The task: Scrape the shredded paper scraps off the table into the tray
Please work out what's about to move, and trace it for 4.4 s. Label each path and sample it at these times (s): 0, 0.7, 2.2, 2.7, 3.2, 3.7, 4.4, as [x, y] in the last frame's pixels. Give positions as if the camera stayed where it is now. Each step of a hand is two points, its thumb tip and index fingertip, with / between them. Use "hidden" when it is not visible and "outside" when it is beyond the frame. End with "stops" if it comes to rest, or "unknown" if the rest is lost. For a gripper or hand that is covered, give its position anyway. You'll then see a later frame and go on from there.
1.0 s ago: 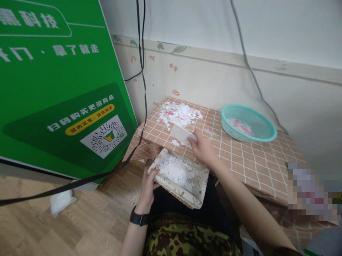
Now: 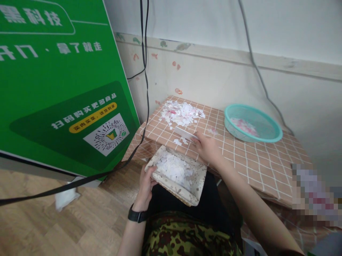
speckled rectangular tray: [177, 174] [177, 174] [188, 181] stops
white scraper card: [185, 134] [193, 142] [203, 130] [201, 124] [198, 123] [200, 123] [204, 124]
left hand: [155, 166]/[154, 164] [155, 166]/[154, 163] [168, 173]/[166, 169] stops
right hand: [194, 139]/[193, 140] [202, 147]/[202, 148] [207, 129]/[206, 128] [209, 124]/[207, 119] [207, 122]/[203, 118] [210, 122]/[206, 119] [215, 123]/[209, 120]

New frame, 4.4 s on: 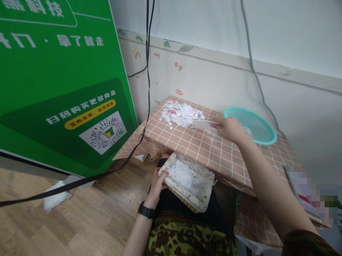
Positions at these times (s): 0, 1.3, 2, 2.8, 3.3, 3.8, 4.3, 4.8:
white scraper card: [204, 125] [220, 130] [204, 130] [191, 124] [193, 124] [197, 124] [193, 122] [199, 121]
right hand: [215, 124]/[209, 121] [225, 134]/[223, 134] [212, 133]/[211, 131] [197, 125]/[196, 122] [200, 125]/[199, 121] [204, 124]/[201, 121] [203, 121]/[199, 121] [207, 118]/[203, 121]

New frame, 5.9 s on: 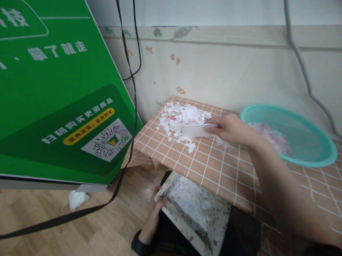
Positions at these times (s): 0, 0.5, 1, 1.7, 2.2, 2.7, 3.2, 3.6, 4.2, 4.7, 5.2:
speckled rectangular tray: [194, 210] [194, 211] [194, 211] [194, 211] [193, 212] [192, 212] [189, 208] [188, 207] stops
white scraper card: [198, 131] [200, 131] [208, 130] [207, 132] [212, 144] [214, 147] [203, 148] [205, 153] [212, 165] [204, 162] [205, 160]
right hand: [210, 128]/[209, 133] [210, 129]/[211, 133] [217, 128]/[218, 131] [217, 130]/[216, 133] [224, 143]/[217, 143] [227, 152]/[223, 153] [216, 151]/[210, 147] [216, 157]/[210, 151] [226, 174]/[219, 166] [219, 171]/[212, 163] [217, 165]/[212, 159]

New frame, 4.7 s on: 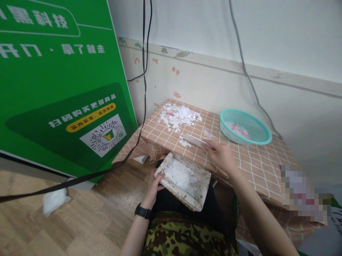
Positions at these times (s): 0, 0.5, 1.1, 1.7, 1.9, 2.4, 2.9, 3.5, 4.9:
speckled rectangular tray: [184, 181] [184, 180] [185, 182] [183, 178] [181, 177] stops
white scraper card: [197, 142] [197, 141] [204, 143] [199, 146] [198, 150] [201, 141] [197, 145] [195, 141] [190, 149]
left hand: [163, 174]/[162, 170] [163, 174]/[162, 169] [163, 174]/[162, 170] [161, 170]/[159, 167] [159, 169]/[158, 166] stops
right hand: [206, 146]/[202, 142] [206, 142]/[202, 140] [211, 145]/[208, 142] [209, 151]/[204, 148] [205, 153]/[199, 150] [208, 144]/[204, 141] [206, 148]/[201, 145] [203, 144]/[199, 141] [199, 151]/[194, 149]

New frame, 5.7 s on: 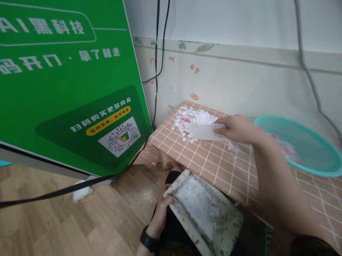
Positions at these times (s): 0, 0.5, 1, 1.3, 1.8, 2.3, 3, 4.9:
speckled rectangular tray: [204, 212] [215, 213] [220, 216] [222, 219] [221, 219] [221, 219] [222, 228] [221, 229]
white scraper card: [206, 132] [209, 128] [209, 133] [209, 134] [210, 139] [217, 140] [203, 168] [230, 149]
left hand: [173, 200]/[174, 188] [183, 196]/[187, 187] [191, 191]/[194, 186] [191, 192]/[194, 186] [191, 193]/[195, 186] [191, 193]/[194, 185] [191, 196]/[193, 189] [190, 198]/[191, 192]
right hand: [218, 129]/[217, 131] [217, 125]/[216, 130] [220, 130]/[219, 133] [220, 132]/[218, 135] [220, 135]/[218, 139] [225, 136]/[228, 141] [213, 170]/[212, 170] [235, 153]/[234, 151]

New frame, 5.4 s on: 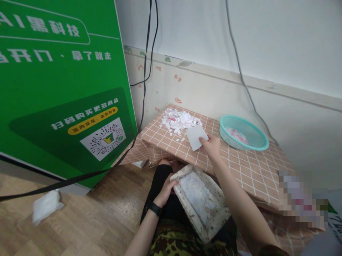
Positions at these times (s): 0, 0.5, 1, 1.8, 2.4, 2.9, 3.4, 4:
white scraper card: [197, 137] [197, 134] [198, 131] [198, 131] [197, 133] [198, 135] [206, 134] [215, 133]

